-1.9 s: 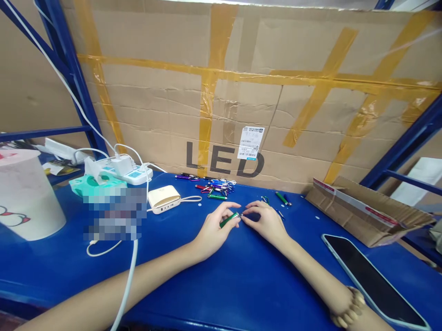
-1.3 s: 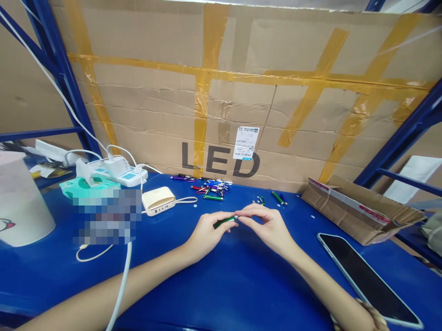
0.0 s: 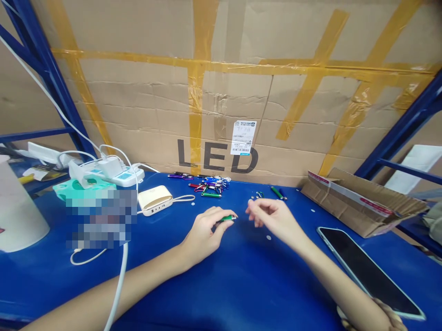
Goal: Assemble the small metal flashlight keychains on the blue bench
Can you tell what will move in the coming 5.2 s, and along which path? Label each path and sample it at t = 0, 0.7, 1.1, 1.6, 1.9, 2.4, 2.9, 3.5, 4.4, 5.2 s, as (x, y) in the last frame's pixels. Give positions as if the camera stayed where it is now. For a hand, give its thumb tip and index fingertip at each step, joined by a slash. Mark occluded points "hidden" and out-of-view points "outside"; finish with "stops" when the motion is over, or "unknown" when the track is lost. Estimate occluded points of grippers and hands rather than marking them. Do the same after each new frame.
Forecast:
green metal flashlight body: (227, 219) (218, 211) (219, 212) (214, 217) (215, 215) (215, 218) (212, 214) (214, 213) (214, 218) (222, 215)
green carabiner clip: hidden (267, 208) (260, 197) (237, 225) (234, 224) (239, 227) (240, 212) (234, 220) (229, 219) (237, 205)
left hand: (232, 220)/(239, 218) (228, 206)/(228, 202) (236, 212)/(226, 212) (234, 213)/(218, 219) (231, 213)/(220, 219) (228, 214)/(218, 224) (229, 212)/(216, 217) (232, 210)/(220, 219) (227, 212)/(217, 222) (227, 213)/(228, 220)
right hand: (246, 202)/(248, 216) (272, 214)/(271, 211) (263, 205)/(263, 207) (238, 227)/(230, 224) (237, 225)/(226, 221) (232, 228)/(226, 224) (232, 218)/(226, 206) (236, 223)/(224, 206) (234, 221)/(225, 216) (243, 210)/(234, 209)

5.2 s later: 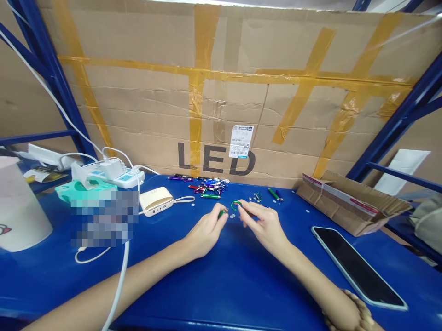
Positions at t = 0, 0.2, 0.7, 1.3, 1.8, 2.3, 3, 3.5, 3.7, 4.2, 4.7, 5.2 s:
green metal flashlight body: (221, 214) (223, 217) (224, 217) (219, 214) (214, 209) (221, 218) (214, 212) (208, 200) (211, 203) (205, 201) stops
green carabiner clip: (235, 205) (232, 207) (232, 209) (231, 208) (224, 202) (227, 219) (225, 215) (218, 202) stops
green metal flashlight body: (273, 194) (273, 194) (273, 194) (273, 194) (273, 194) (273, 194) (273, 194) (273, 194) (273, 194) (273, 196) (263, 199) (220, 206)
left hand: (226, 212)/(227, 220) (229, 219)/(230, 221) (230, 219)/(230, 222) (226, 214)/(225, 216) (221, 206)/(226, 203) (222, 217)/(228, 217) (206, 212)/(211, 214) (210, 209)/(212, 201) (214, 212)/(217, 209) (219, 218)/(222, 215) (222, 216)/(230, 206) (221, 210)/(226, 208)
right hand: (241, 210)/(232, 209) (239, 211)/(230, 209) (237, 213)/(229, 213) (234, 214)/(230, 219) (240, 209)/(232, 200) (242, 209)/(234, 205) (249, 203)/(243, 201) (273, 204)/(270, 198) (277, 206)/(278, 197) (275, 201)/(271, 202) (267, 202)/(264, 199) (256, 201)/(249, 200)

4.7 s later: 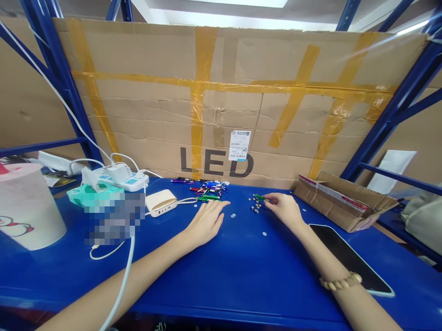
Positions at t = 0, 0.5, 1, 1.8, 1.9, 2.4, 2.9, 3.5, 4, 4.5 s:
green metal flashlight body: (260, 198) (221, 204) (219, 210) (226, 219) (225, 217) (223, 216) stops
left hand: (223, 214)/(231, 205) (222, 209)/(227, 206) (227, 210)/(224, 216) (234, 220)/(234, 225) (233, 219)/(233, 225) (230, 218)/(230, 222) stops
right hand: (265, 201)/(262, 199) (255, 200)/(248, 199) (258, 206)/(258, 208) (256, 203)/(258, 206) (249, 201)/(250, 203) (234, 217)/(230, 217) (246, 205)/(242, 204) (261, 204)/(262, 206) (255, 201)/(256, 203) (236, 214)/(233, 212)

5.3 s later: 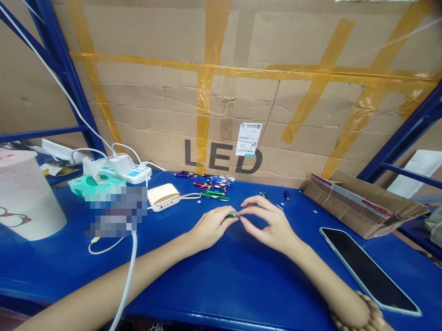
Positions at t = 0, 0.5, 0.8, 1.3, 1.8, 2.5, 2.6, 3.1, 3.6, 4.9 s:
right hand: (243, 219)/(238, 216) (266, 203)/(264, 202) (264, 204)/(263, 202) (266, 205)/(267, 206) (262, 204)/(265, 205) (240, 214)/(239, 214) (240, 214)/(238, 214) (236, 220)/(233, 215) (259, 203)/(258, 200) (252, 217)/(258, 216)

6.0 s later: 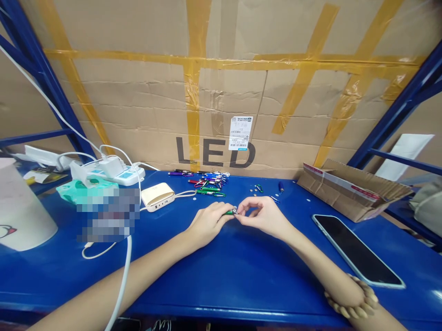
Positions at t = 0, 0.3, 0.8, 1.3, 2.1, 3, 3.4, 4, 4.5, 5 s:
green metal flashlight body: (229, 212) (228, 211) (230, 215) (230, 211) (230, 217) (223, 206) (226, 211) (216, 201) (219, 205) (219, 208)
green carabiner clip: (259, 188) (259, 188) (259, 188) (259, 188) (259, 188) (259, 188) (258, 191) (230, 209) (231, 217) (239, 198)
small metal flashlight end cap: (235, 211) (235, 210) (235, 213) (235, 210) (236, 216) (229, 203) (232, 207) hidden hidden hidden
left hand: (232, 214)/(236, 215) (231, 213)/(235, 213) (232, 217)/(236, 217) (233, 213)/(236, 210) (232, 219)/(237, 210) (229, 206)/(230, 205) (233, 210)/(230, 215) (228, 199)/(222, 205) (227, 203)/(223, 207) (229, 206)/(223, 212)
right hand: (238, 216)/(238, 216) (235, 213)/(236, 215) (233, 217)/(235, 221) (232, 207)/(238, 219) (232, 217)/(238, 226) (268, 187)/(268, 184) (259, 195)/(259, 195) (235, 213)/(234, 215) (231, 220)/(223, 216) (241, 204)/(234, 201)

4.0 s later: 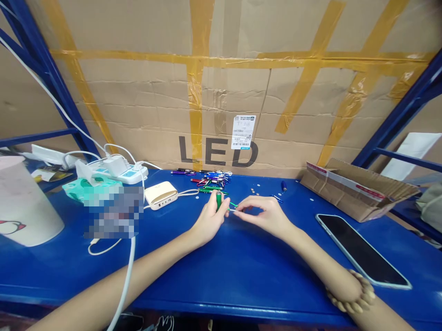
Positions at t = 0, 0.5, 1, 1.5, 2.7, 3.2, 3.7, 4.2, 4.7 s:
green carabiner clip: (233, 207) (235, 215) (243, 196) (236, 209) (241, 209) (240, 207) (243, 213) (239, 204) (237, 200)
right hand: (238, 211)/(237, 213) (234, 219)/(226, 214) (245, 203)/(237, 199) (235, 210)/(229, 216) (236, 213)/(227, 202) (237, 211)/(227, 194) (235, 217)/(226, 209) (238, 208)/(234, 219) (241, 206)/(229, 191)

